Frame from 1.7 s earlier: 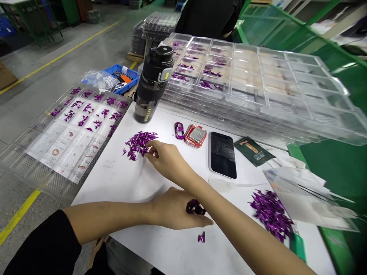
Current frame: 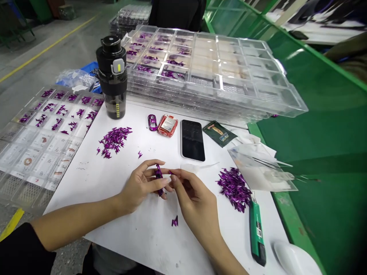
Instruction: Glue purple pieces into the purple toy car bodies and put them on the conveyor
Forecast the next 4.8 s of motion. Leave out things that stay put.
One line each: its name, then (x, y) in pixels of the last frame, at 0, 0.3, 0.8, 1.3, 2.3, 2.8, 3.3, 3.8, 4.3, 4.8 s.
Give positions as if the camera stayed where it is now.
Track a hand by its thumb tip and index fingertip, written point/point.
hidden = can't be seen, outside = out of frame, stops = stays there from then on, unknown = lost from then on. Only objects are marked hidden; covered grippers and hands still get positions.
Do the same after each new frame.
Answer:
purple toy car body: (159, 179) (158, 178) (158, 176) (158, 178) (162, 191) (166, 192) (165, 193) (167, 194) (167, 197) (166, 199)
thin metal needle: hidden hidden hidden hidden (297, 177) (244, 182) (181, 188) (193, 193) (184, 190) (332, 189)
left hand: (171, 179)/(165, 164) (170, 177)/(164, 163) (167, 185)/(164, 167) (163, 183)/(165, 165) (161, 197)/(169, 189) (159, 195)/(170, 191) (160, 196)/(170, 190) (174, 202)/(172, 191) (173, 204)/(172, 195) (175, 206)/(180, 195)
right hand: (174, 178)/(171, 173) (174, 181)/(168, 170) (164, 184)/(163, 176) (166, 185)/(161, 176) (307, 173)/(315, 166) unknown

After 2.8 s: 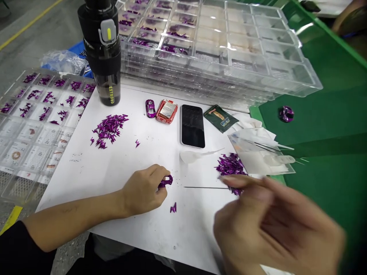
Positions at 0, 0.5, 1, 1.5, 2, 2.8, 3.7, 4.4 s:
purple toy car body: (165, 181) (165, 182) (166, 183) (167, 186) (165, 188) (173, 187) (167, 174) (165, 173)
thin metal needle: (247, 167) (183, 177) (195, 182) (186, 179) (346, 171) hidden hidden hidden
left hand: (158, 184)/(170, 179) (159, 185)/(170, 178) (173, 191)/(172, 179) (173, 193)/(171, 184) (175, 195)/(180, 184) (173, 175)/(185, 169) (166, 164)/(172, 156) (170, 168)/(169, 158)

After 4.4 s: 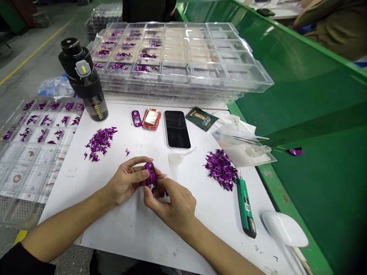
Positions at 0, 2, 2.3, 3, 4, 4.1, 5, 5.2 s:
purple toy car body: (295, 152) (344, 169) (330, 189) (141, 187) (141, 179) (141, 180) (140, 182) (144, 186)
white glue bottle: (176, 159) (176, 159) (176, 159) (175, 160) (190, 223) (190, 223) (196, 164) (173, 158)
right hand: (148, 184)/(157, 193) (324, 165)/(321, 172) (291, 190)/(315, 182) (171, 158)/(173, 152) (176, 204)/(184, 231) (175, 203)/(182, 229) (197, 165)/(201, 156) (168, 159)/(172, 153)

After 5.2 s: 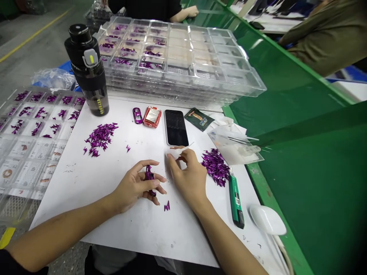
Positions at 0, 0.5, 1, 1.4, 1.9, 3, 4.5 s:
purple toy car body: (150, 180) (151, 182) (147, 173) (149, 175) (148, 175) (153, 179) (148, 173)
white glue bottle: (175, 154) (171, 154) (171, 154) (171, 154) (171, 154) (171, 154) (200, 217)
small purple piece: hidden hidden (170, 175) (162, 170) (154, 170) hidden hidden
left hand: (163, 181)/(158, 165) (163, 181)/(159, 166) (160, 172)/(151, 159) (151, 163)/(155, 160) (151, 164)/(154, 164) (160, 174)/(163, 172) (167, 188)/(156, 163)
right hand: (169, 155)/(172, 150) (206, 165)/(206, 166) (167, 179)/(163, 169) (167, 177)/(161, 172) (158, 179)/(153, 167) (149, 179)/(151, 185) (182, 207)/(197, 226)

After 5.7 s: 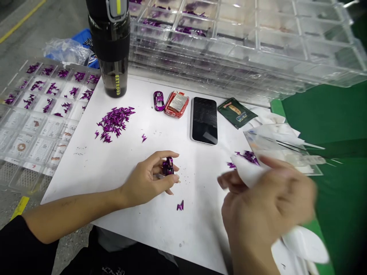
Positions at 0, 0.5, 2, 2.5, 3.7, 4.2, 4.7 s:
purple toy car body: (168, 167) (171, 185) (170, 168) (170, 163) (168, 173) (169, 178) (171, 180)
white glue bottle: (252, 173) (200, 156) stops
left hand: (180, 179)/(179, 157) (181, 197)/(191, 185) (179, 172)/(174, 143) (178, 173)/(175, 153) (173, 180)/(176, 166) (168, 182)/(177, 176) (165, 181)/(177, 176)
right hand: (248, 166)/(237, 154) (182, 159)/(183, 156) (186, 169)/(180, 158) (178, 170)/(174, 160) unknown

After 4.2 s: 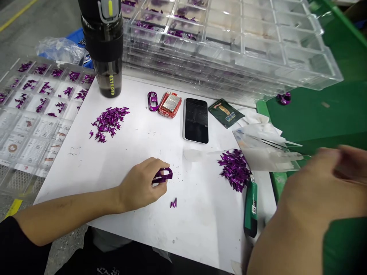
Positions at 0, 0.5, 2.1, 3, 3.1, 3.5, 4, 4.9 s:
purple toy car body: (162, 176) (164, 178) (166, 185) (177, 175) (179, 173) (175, 177) (174, 174) (172, 174)
left hand: (162, 180)/(170, 173) (158, 179)/(170, 173) (168, 192)/(176, 188) (174, 173)/(181, 154) (174, 172)/(179, 153) (176, 174)/(179, 160) (175, 172)/(178, 155) (177, 172)/(175, 155)

